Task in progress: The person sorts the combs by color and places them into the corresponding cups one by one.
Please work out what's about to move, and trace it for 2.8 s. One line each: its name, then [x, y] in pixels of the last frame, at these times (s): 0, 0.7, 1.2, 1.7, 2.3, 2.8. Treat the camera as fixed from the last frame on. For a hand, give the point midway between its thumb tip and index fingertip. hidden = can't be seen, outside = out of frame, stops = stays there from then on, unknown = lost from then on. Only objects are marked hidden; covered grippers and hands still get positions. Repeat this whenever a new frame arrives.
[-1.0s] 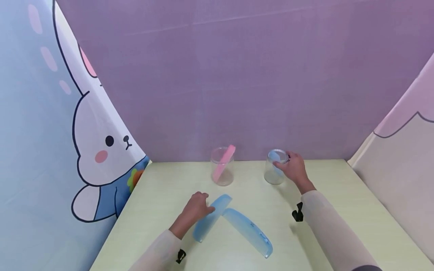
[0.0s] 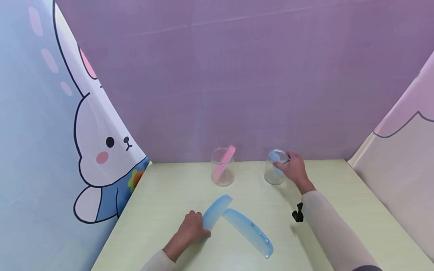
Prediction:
translucent blue comb: [212, 216] [213, 216] [212, 214] [216, 206] [226, 198] [235, 189]
left hand: [204, 229] [202, 230] [202, 228] [205, 220] [215, 210] [223, 201]

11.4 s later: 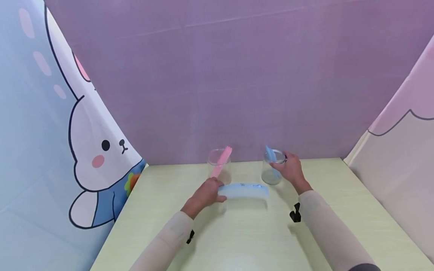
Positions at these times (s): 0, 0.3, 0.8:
translucent blue comb: [241, 191] [243, 183] [244, 169]
left hand: [224, 193] [224, 187] [226, 178]

